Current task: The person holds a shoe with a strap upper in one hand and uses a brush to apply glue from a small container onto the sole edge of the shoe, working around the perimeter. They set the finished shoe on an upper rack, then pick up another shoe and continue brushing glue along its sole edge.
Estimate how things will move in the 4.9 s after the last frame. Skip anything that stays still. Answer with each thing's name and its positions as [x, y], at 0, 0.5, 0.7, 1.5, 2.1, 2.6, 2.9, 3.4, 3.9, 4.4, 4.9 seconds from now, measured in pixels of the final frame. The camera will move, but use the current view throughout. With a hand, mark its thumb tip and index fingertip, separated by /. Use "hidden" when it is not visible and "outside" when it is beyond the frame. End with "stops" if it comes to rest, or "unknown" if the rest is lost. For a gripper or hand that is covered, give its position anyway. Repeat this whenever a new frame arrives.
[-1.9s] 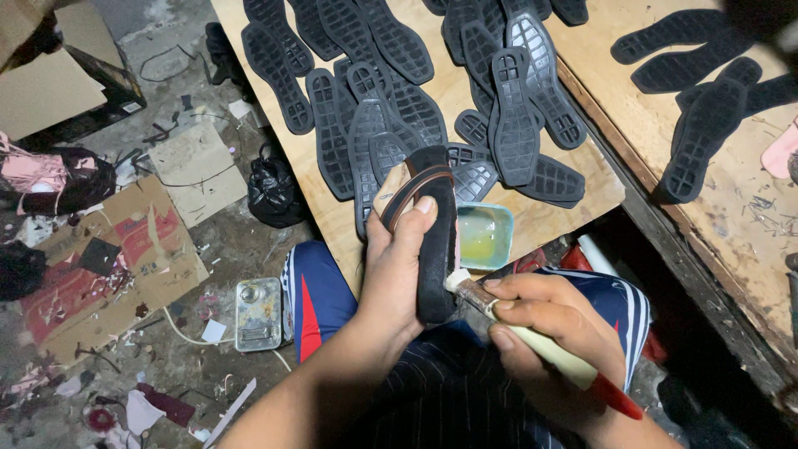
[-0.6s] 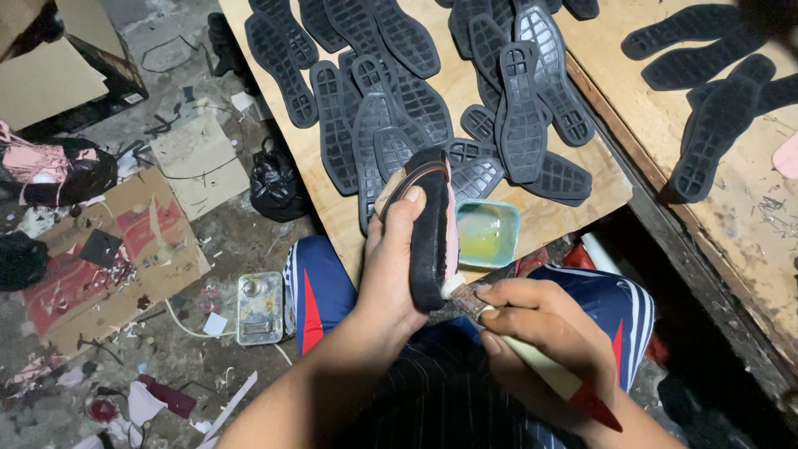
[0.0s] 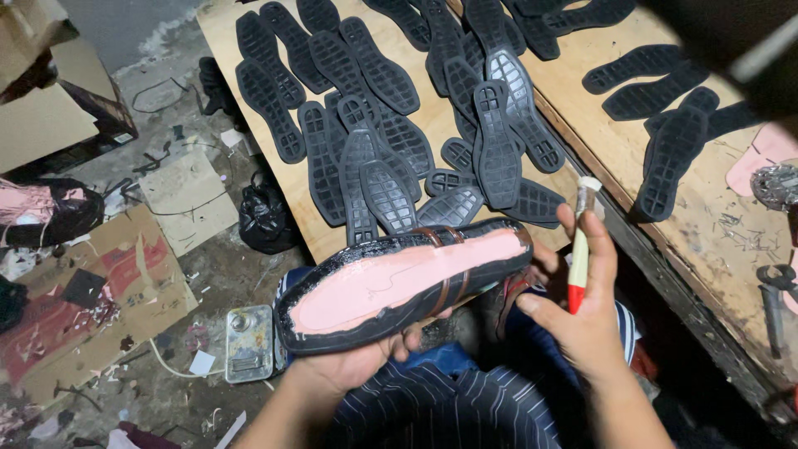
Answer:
black shoe with brown-edged strap: [401, 284] [391, 293] [358, 280] [367, 308] [410, 312] stops
cream brush with red-tipped handle: [580, 247] [564, 258] [535, 257] [489, 262] [574, 321] [552, 351] [552, 334] [541, 352] [537, 349] [538, 356] [532, 348]
left hand: [390, 260]/[437, 256] [411, 345]/[412, 291] [380, 324]/[380, 282] [398, 350]/[398, 303] [421, 349]/[403, 263] [420, 361]/[403, 266] [422, 355]/[404, 266] [418, 358]/[404, 269] stops
right hand: [527, 301]/[589, 215] [505, 312]/[571, 225] [495, 334]/[550, 230] [475, 270]/[481, 258] [553, 334]/[554, 304] [512, 357]/[520, 333] [523, 344]/[524, 318] [508, 359]/[511, 334] [499, 352]/[503, 327] [496, 359]/[501, 335] [491, 353]/[497, 327]

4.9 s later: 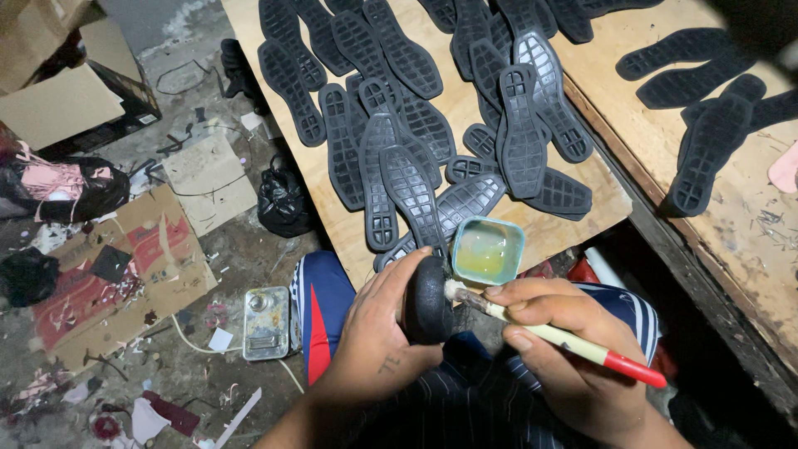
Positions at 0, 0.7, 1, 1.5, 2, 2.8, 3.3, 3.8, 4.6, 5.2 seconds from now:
black shoe with brown-edged strap: [429, 299] [429, 291] [429, 287] [431, 289] [431, 288] [428, 285] [432, 281] [452, 269] [451, 265] [447, 261]
cream brush with red-tipped handle: [556, 335] [552, 339] [546, 344] [527, 364] [531, 350] [554, 297] [548, 274] [563, 240] [588, 262] [568, 259]
left hand: [432, 346]/[423, 249] [440, 331]/[422, 242] [441, 330]/[423, 241] [444, 339]/[433, 253] [449, 339]/[442, 260] [450, 336]/[452, 281] [443, 334]/[444, 244] [460, 289]/[440, 183] [455, 298]/[445, 190] [454, 294]/[443, 188]
right hand: [512, 339]/[521, 312] [511, 339]/[518, 315] [504, 342]/[516, 318] [498, 357]/[498, 338] [495, 341]/[504, 322] [518, 304]/[523, 281] [523, 291]/[518, 270] [535, 241]/[547, 208] [554, 252]/[567, 225] [536, 254]/[543, 227]

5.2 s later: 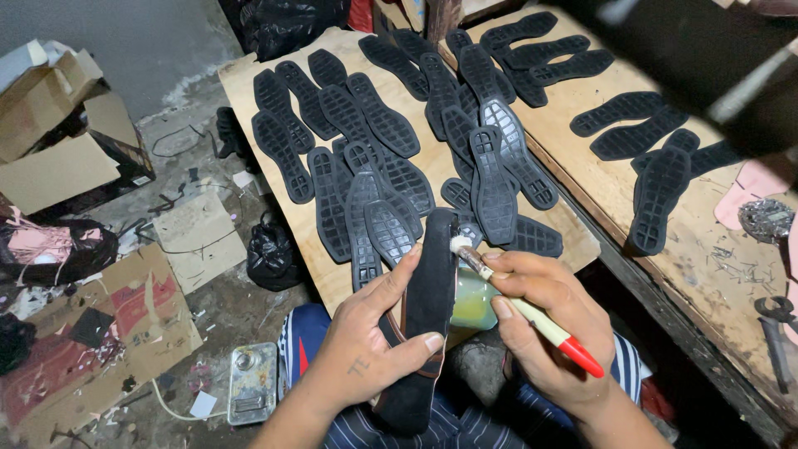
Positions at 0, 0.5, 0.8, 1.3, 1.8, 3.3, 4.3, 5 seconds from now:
black shoe with brown-edged strap: [425, 314] [422, 316] [414, 312] [388, 337] [377, 330] [446, 329] [443, 332] [438, 331]
cream brush with red-tipped handle: [527, 309] [522, 319] [511, 334] [496, 298] [521, 300] [576, 282] [569, 287] [552, 304]
left hand: [433, 345]/[418, 247] [431, 342]/[414, 245] [421, 328]/[401, 242] [343, 323]/[372, 298] [335, 320]/[379, 297] [442, 360]/[433, 284] [438, 358]/[431, 286] [435, 346]/[424, 279]
right hand: [500, 305]/[503, 281] [496, 315]/[498, 292] [490, 332]/[487, 310] [482, 311]/[490, 300] [509, 308]/[515, 295] [559, 289]/[567, 270] [551, 293]/[559, 274] [533, 311]/[539, 293]

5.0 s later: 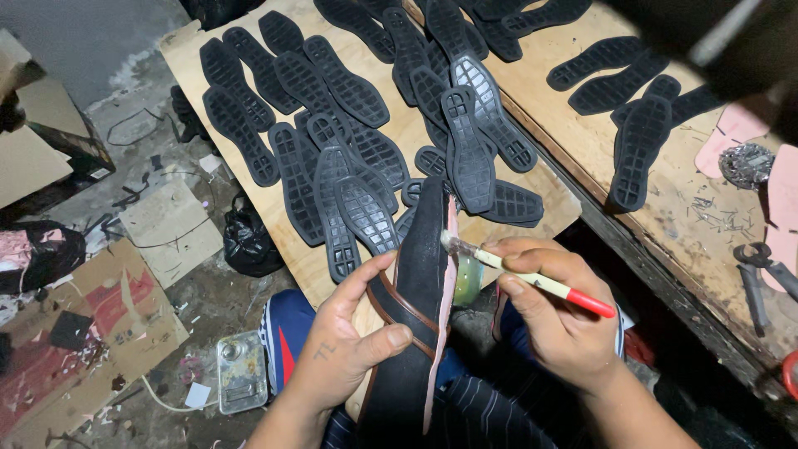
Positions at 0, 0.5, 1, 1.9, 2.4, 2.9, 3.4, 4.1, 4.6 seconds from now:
black shoe with brown-edged strap: [411, 312] [412, 315] [407, 309] [402, 303] [399, 295] [401, 294] [404, 296] [404, 301] [407, 306]
cream brush with red-tipped handle: [527, 276] [532, 263] [517, 280] [516, 303] [517, 323] [513, 324] [518, 316] [515, 338] [529, 304]
left hand: [407, 329]/[395, 258] [407, 333]/[401, 264] [405, 325]/[395, 260] [394, 315]/[384, 259] [394, 313]/[383, 252] [397, 314]/[382, 252] [401, 319]/[386, 255] [399, 321]/[384, 256] [394, 329]/[392, 262]
right hand: [509, 284]/[513, 265] [514, 273]/[521, 252] [498, 286]/[502, 268] [498, 312]/[502, 292] [495, 332]/[497, 313] [493, 334]/[496, 315] [499, 325]/[503, 305] [495, 346]/[500, 329] [512, 316]/[513, 298]

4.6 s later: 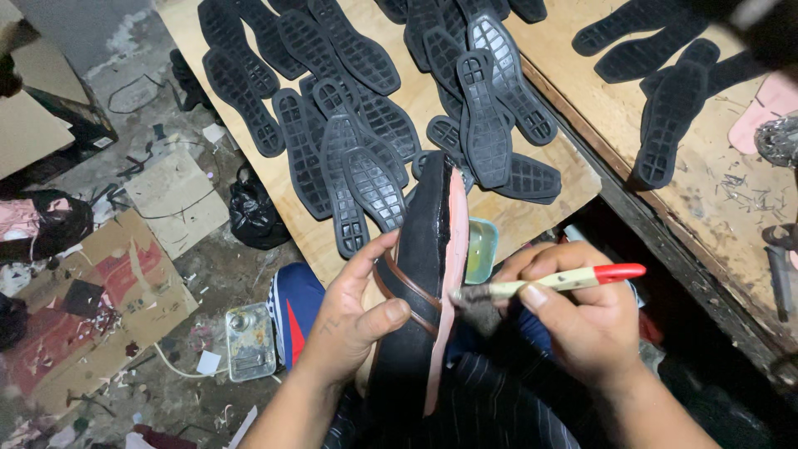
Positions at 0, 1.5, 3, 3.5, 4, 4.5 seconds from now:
black shoe with brown-edged strap: [418, 282] [392, 274] [390, 270] [373, 268] [414, 269] [412, 270]
cream brush with red-tipped handle: [549, 283] [538, 274] [512, 254] [507, 242] [536, 291] [541, 303]
left hand: [405, 306]/[402, 236] [362, 284]/[376, 246] [369, 284]/[369, 251] [346, 278]/[359, 254] [395, 293]/[389, 249] [403, 300]/[387, 248]
right hand: [529, 295]/[531, 277] [526, 275]/[519, 271] [501, 266]/[502, 251] [496, 252]/[500, 237] [540, 305]/[534, 282] [527, 317]/[528, 295]

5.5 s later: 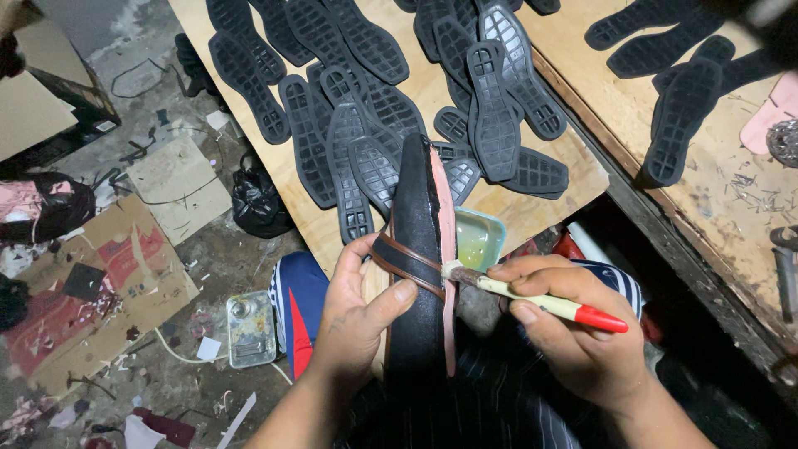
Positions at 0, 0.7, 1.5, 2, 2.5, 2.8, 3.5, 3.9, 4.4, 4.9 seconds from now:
black shoe with brown-edged strap: [416, 259] [410, 259] [412, 257] [413, 262] [408, 257] [404, 253] [403, 246] [399, 237] [416, 235] [416, 237]
cream brush with red-tipped handle: [535, 298] [514, 352] [525, 320] [528, 311] [515, 325] [509, 327] [517, 328] [514, 333] [551, 343] [537, 352]
left hand: [409, 285]/[392, 240] [399, 269]/[387, 240] [409, 282]/[378, 235] [405, 283]/[380, 240] [404, 276]/[378, 238] [406, 277]/[373, 236] [406, 272]/[369, 228] [402, 264]/[366, 219] [407, 266]/[387, 209] [412, 271]/[386, 210]
right hand: [522, 313]/[523, 291] [487, 346]/[495, 329] [505, 324]/[514, 303] [512, 323]/[517, 300] [496, 333]/[502, 310] [493, 337]/[498, 316] [497, 331]/[504, 310] [498, 341]/[504, 319] [498, 336]/[509, 312] [487, 336]/[499, 316]

